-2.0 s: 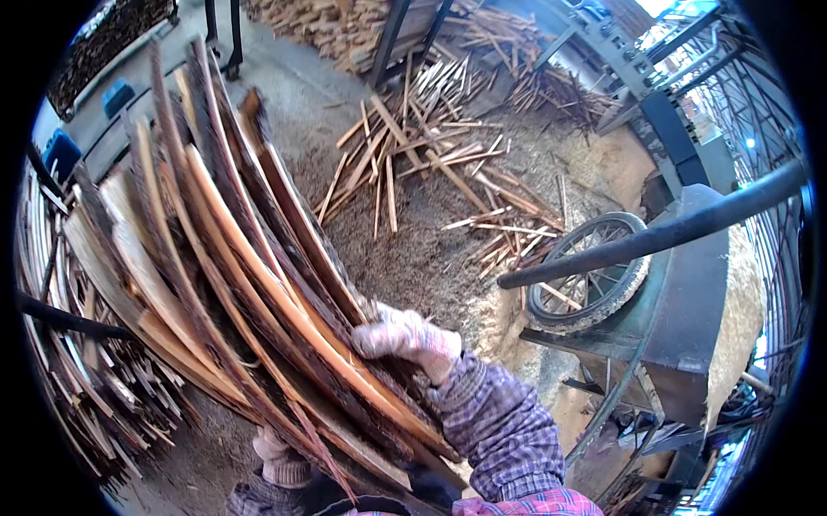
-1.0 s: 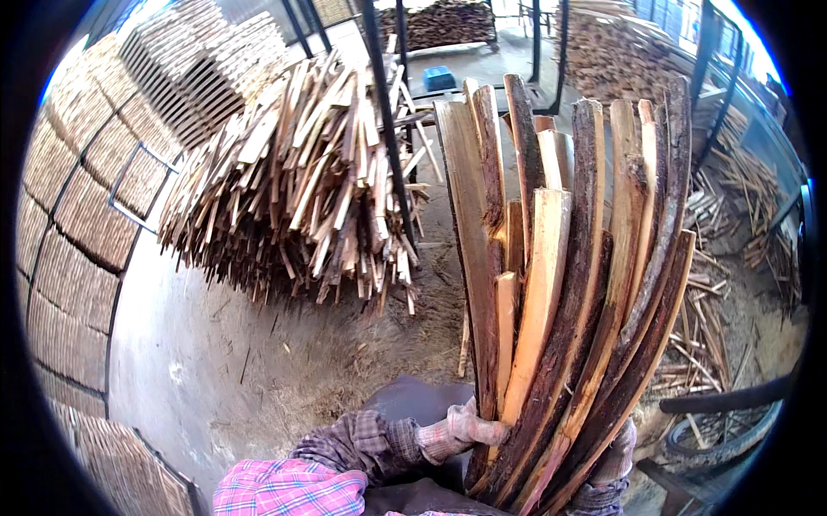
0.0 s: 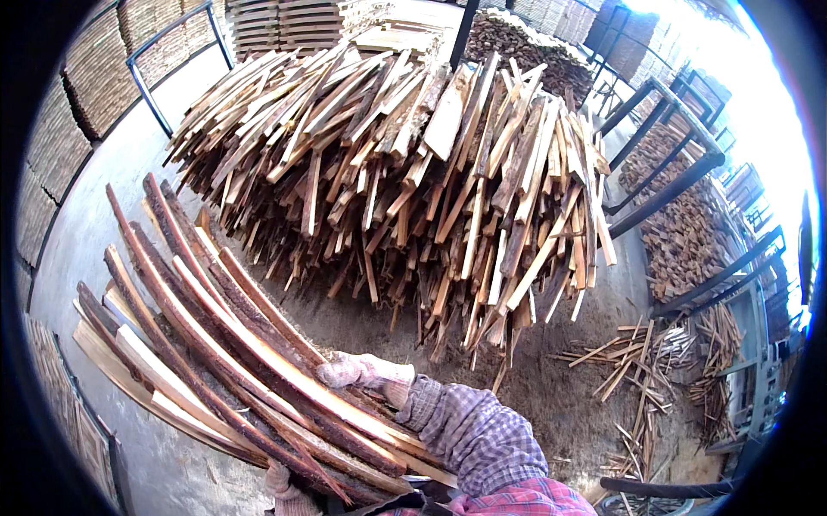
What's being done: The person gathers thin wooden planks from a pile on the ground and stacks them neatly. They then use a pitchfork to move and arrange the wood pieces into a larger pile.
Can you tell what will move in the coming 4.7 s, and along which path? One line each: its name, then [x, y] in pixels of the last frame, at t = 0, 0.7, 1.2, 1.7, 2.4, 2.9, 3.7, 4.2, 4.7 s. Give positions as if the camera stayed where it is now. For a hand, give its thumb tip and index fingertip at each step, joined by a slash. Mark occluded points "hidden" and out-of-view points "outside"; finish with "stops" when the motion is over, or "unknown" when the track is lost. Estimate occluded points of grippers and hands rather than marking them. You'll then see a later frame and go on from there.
bundle of thin wooden planks: [233, 355] [499, 145] [481, 159] [511, 200] [518, 173] [518, 173] [518, 173] hidden hidden
wooden-handled pitchfork: [504, 364] [504, 364] [504, 364] [504, 364] [504, 364] [504, 364] [504, 364] [535, 311] [537, 346]
left hand: [267, 450]/[291, 425] [510, 82]/[498, 86] [484, 122]/[477, 98] [487, 111]/[502, 96] [493, 78]/[497, 72] [645, 125]/[649, 119] [692, 167]/[690, 145] [642, 145]/[646, 121] [603, 132]/[612, 106]
right hand: [317, 367]/[301, 365] [550, 107]/[555, 119] [534, 113]/[550, 128] [555, 157]/[571, 138] [323, 497]/[317, 500] outside [526, 470]/[536, 468] [552, 381]/[550, 388] [572, 432]/[562, 437]

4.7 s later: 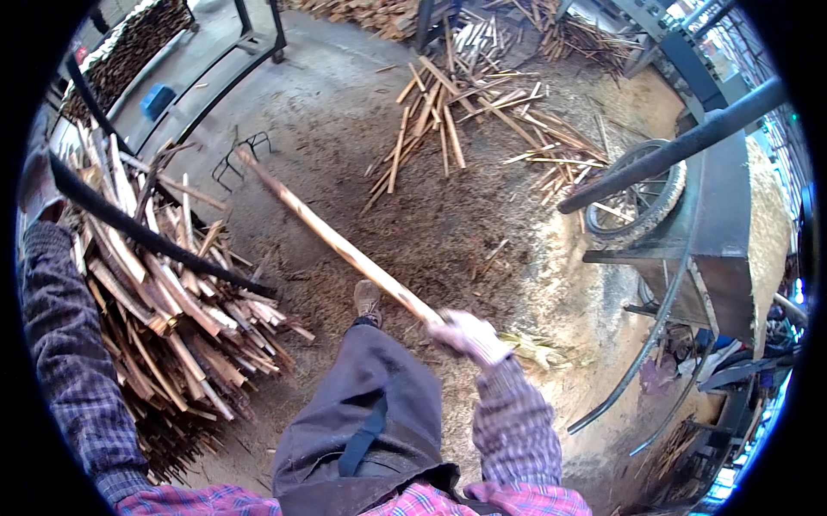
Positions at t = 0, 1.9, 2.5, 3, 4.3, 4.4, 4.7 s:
wooden-handled pitchfork: [339, 243] [566, 112] [561, 106] [538, 71] [499, 164] [491, 185] [478, 222]
left hand: [84, 130]/[64, 108] [568, 114]/[574, 125] [542, 148]/[546, 148] [522, 105]/[534, 87] [436, 286]/[412, 284] [415, 311]/[392, 307] [347, 402]/[321, 395]
right hand: [430, 329]/[437, 326] [604, 231]/[602, 240] [529, 155]/[530, 172] [531, 92]/[533, 105] [488, 172]/[489, 177] [483, 185]/[483, 190] [451, 230]/[454, 231]

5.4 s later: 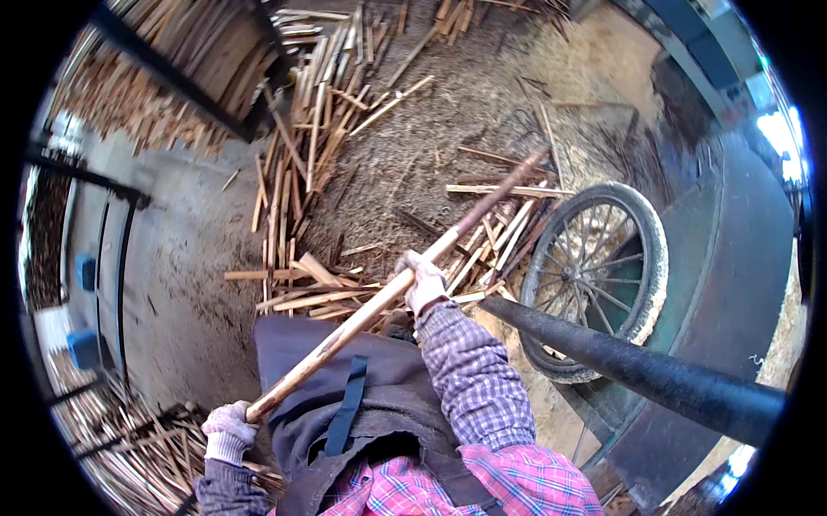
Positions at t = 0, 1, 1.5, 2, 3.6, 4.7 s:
wooden-handled pitchfork: [407, 277] [440, 112] [537, 78] [584, 64] [565, 36] [578, 1]
left hand: [261, 427]/[249, 411] [365, 111]/[349, 108] outside outside outside outside
right hand: [410, 253]/[408, 260] [425, 101]/[422, 107] [526, 75]/[524, 77] [587, 67]/[585, 67] [550, 45]/[548, 52] [577, 19]/[574, 19]

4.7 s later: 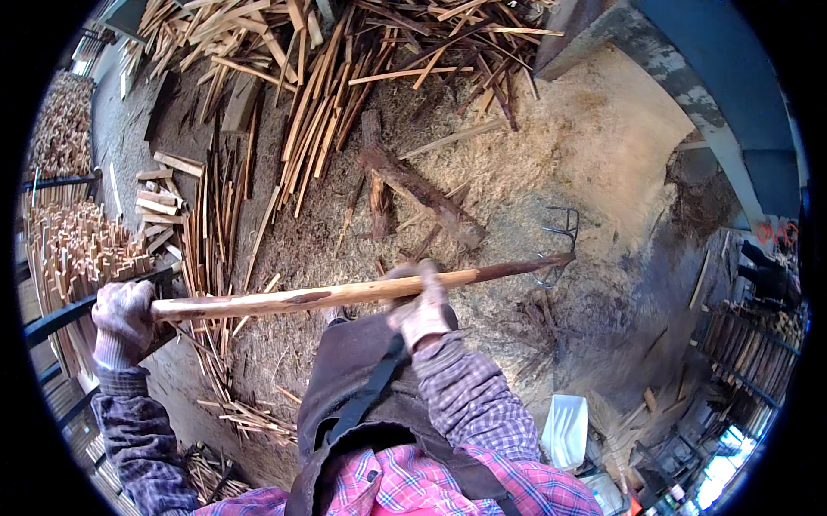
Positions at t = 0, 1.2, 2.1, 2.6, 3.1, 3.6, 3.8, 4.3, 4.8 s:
wooden-handled pitchfork: [381, 289] [280, 331] outside [430, 6] [426, 15] [426, 13] [405, 24] [395, 35] [342, 96]
tangled heap of wood strips: [439, 32] [439, 32] [439, 32] [439, 32] outside outside outside outside [384, 9]
left hand: [156, 304]/[145, 303] [201, 484]/[199, 481] [422, 33]/[422, 44] [424, 75]/[420, 90] [404, 106]/[398, 123] [419, 92]/[426, 105] [395, 129]/[396, 149] [360, 141]/[354, 158] [315, 265]/[311, 283]
right hand: [427, 262]/[412, 271] [237, 350]/[238, 356] outside/[441, 3] [431, 15]/[434, 22] [412, 35]/[421, 42] [420, 19]/[424, 28] [410, 34]/[412, 40] [391, 51]/[391, 61] [356, 80]/[355, 87]

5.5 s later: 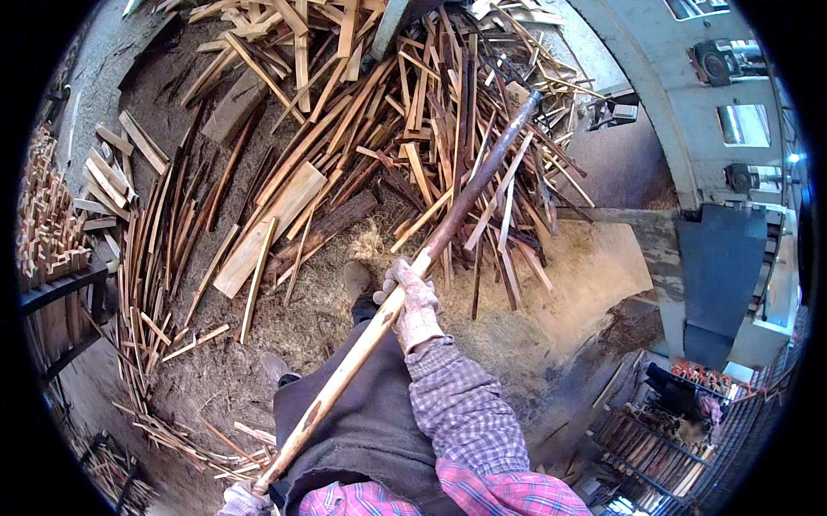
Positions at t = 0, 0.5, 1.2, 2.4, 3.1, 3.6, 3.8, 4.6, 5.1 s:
wooden-handled pitchfork: [407, 286] [377, 324] [473, 175] [413, 246] [404, 266] [350, 319] [288, 353] [297, 290] [259, 369]
tangled heap of wood strips: [478, 155] [429, 177] [457, 130] [465, 190] [426, 177] [347, 214] [295, 244] [359, 203] [273, 258]
left hand: [269, 484]/[259, 489] [270, 490]/[257, 482] [324, 363]/[313, 359] [346, 397]/[343, 394] [337, 447]/[334, 452] [298, 475]/[296, 473] [236, 472]/[237, 468] [205, 445]/[193, 434] [190, 474]/[190, 473]
right hand: [401, 263]/[400, 263] [392, 272]/[390, 285] [491, 136]/[506, 149] [337, 331]/[357, 325] [418, 204]/[422, 207] [387, 230]/[391, 235] [340, 267]/[343, 270] [309, 249]/[310, 258] [255, 349]/[257, 355]

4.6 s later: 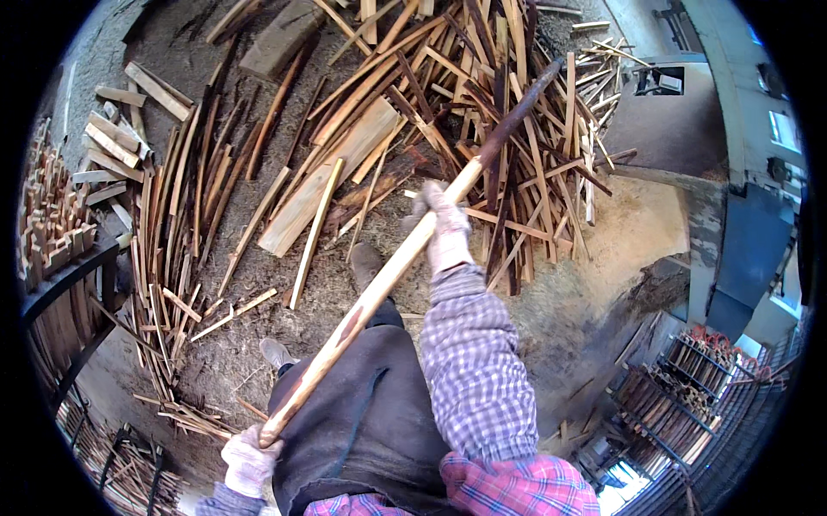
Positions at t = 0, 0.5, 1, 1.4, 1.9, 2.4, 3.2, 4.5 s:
wooden-handled pitchfork: [420, 236] [364, 341] [414, 281] [525, 185] [474, 269] [409, 340] [336, 403] [317, 414]
tangled heap of wood strips: [510, 135] [418, 193] [477, 152] [501, 134] [508, 162] [470, 206] [404, 285] [368, 304]
left hand: [284, 447]/[265, 435] [256, 479]/[253, 476] [263, 488]/[246, 477] [416, 361]/[402, 357] [373, 441]/[364, 441] [311, 481]/[305, 480] [283, 493]/[278, 489] [256, 505]/[241, 485]
right hand: [432, 186]/[429, 196] [357, 315]/[360, 323] [375, 298]/[380, 295] [529, 147]/[531, 152] [466, 222]/[464, 229] [414, 286]/[410, 294] [357, 340]/[358, 343] [354, 342]/[355, 345]

